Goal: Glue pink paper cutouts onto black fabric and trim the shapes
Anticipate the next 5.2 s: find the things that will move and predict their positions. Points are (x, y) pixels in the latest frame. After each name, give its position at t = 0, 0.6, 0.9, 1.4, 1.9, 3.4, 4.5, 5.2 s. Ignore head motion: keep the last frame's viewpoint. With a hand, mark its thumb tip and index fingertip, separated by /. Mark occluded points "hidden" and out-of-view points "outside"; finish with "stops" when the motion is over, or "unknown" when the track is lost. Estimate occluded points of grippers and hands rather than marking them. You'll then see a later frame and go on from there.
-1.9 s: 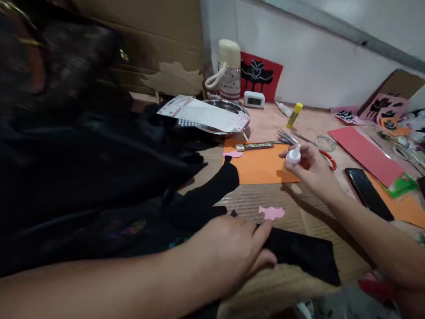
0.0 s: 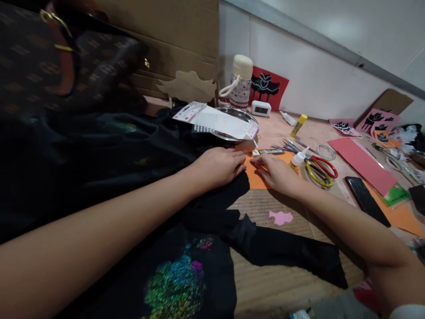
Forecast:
left hand: (245, 165)/(245, 162) (260, 165)/(261, 165) (282, 196)/(277, 193) (288, 191)/(274, 197) (286, 195)/(272, 200) (281, 205)/(275, 211) (269, 243)/(279, 239) (269, 240)/(280, 235)
right hand: (257, 170)/(254, 168) (285, 178)/(290, 168) (295, 193)/(296, 184) (293, 198)/(292, 191) (288, 201)/(291, 194) (279, 203)/(281, 206) (291, 211)/(294, 215) (291, 211)/(295, 215)

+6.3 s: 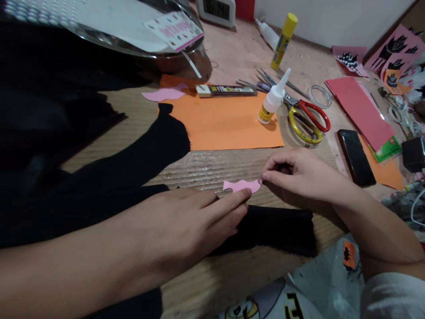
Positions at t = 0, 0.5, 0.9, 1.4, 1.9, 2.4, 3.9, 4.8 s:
right hand: (262, 175)/(262, 182) (266, 174)/(264, 184) (264, 175)/(263, 182) (262, 176)/(261, 186) (262, 180)/(262, 186) (263, 177)/(269, 184) (264, 176)/(269, 180) (269, 226)/(275, 216)

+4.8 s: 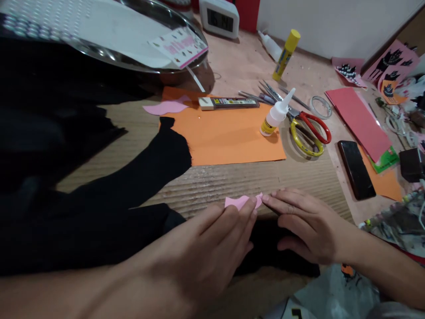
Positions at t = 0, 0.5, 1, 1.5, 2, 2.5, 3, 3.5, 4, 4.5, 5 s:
left hand: (248, 241)/(252, 220) (247, 242)/(252, 219) (237, 237)/(251, 219) (232, 235)/(256, 213) (244, 235)/(259, 210) (242, 235)/(257, 213) (240, 237)/(253, 217) (244, 237)/(253, 216) (247, 237)/(260, 206) (243, 238)/(259, 212) (245, 237)/(260, 207)
right hand: (271, 244)/(276, 231) (276, 245)/(278, 233) (269, 241)/(272, 226) (265, 246)/(267, 228) (278, 243)/(281, 226) (271, 244)/(271, 231) (272, 239)/(275, 224) (272, 244)/(275, 227) (272, 240)/(274, 224) (275, 240)/(277, 224) (272, 234)/(270, 225)

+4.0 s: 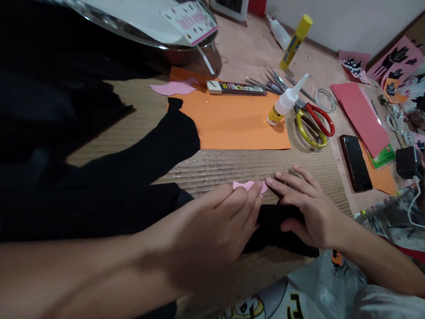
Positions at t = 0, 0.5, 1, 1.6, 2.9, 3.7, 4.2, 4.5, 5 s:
wavy pink paper cutout: (249, 185) (249, 186) (249, 185) (250, 186) (253, 188) (261, 190) (261, 190) (261, 190) (252, 188)
left hand: (252, 219)/(265, 193) (248, 220)/(263, 198) (250, 219)/(264, 193) (252, 217)/(263, 191) (255, 222)/(263, 201) (251, 248)/(248, 194) (255, 246)/(251, 193) (256, 238)/(252, 195) (252, 248)/(257, 198)
right hand: (275, 223)/(278, 209) (279, 223)/(281, 209) (275, 218)/(274, 210) (299, 212)/(290, 198) (312, 162)/(319, 153) (273, 121)/(292, 86) (273, 122)/(290, 85) (276, 117)/(294, 85) (279, 229)/(282, 215)

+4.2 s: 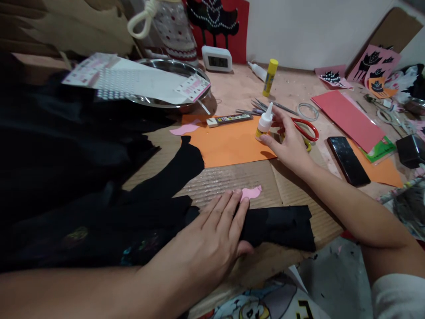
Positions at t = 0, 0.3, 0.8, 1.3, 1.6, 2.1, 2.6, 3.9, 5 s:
left hand: (251, 240)/(247, 199) (255, 237)/(248, 200) (249, 242)/(251, 201) (249, 250)/(251, 205) (249, 257)/(251, 213) (250, 249)/(250, 205) (262, 248)/(256, 196) (261, 246)/(257, 196) (258, 247)/(255, 196)
right hand: (259, 138)/(267, 108) (260, 133)/(270, 107) (271, 225)/(275, 214) (268, 236)/(275, 220) (268, 238)/(275, 222) (274, 228)/(280, 215) (271, 226)/(277, 215) (271, 222)/(273, 209) (275, 213)/(277, 203)

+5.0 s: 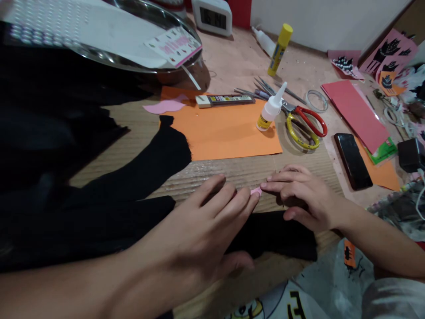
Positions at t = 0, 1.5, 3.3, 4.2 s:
small white glue bottle with yellow label: (270, 110) (274, 104) (248, 97) (242, 129)
wavy pink paper cutout: (256, 191) (246, 196) stops
left hand: (254, 254)/(254, 197) (254, 257)/(252, 203) (243, 236)/(248, 203) (250, 252)/(246, 206)
right hand: (278, 220)/(279, 208) (263, 110)/(266, 105) (220, 128)/(219, 102) (223, 153)/(220, 137)

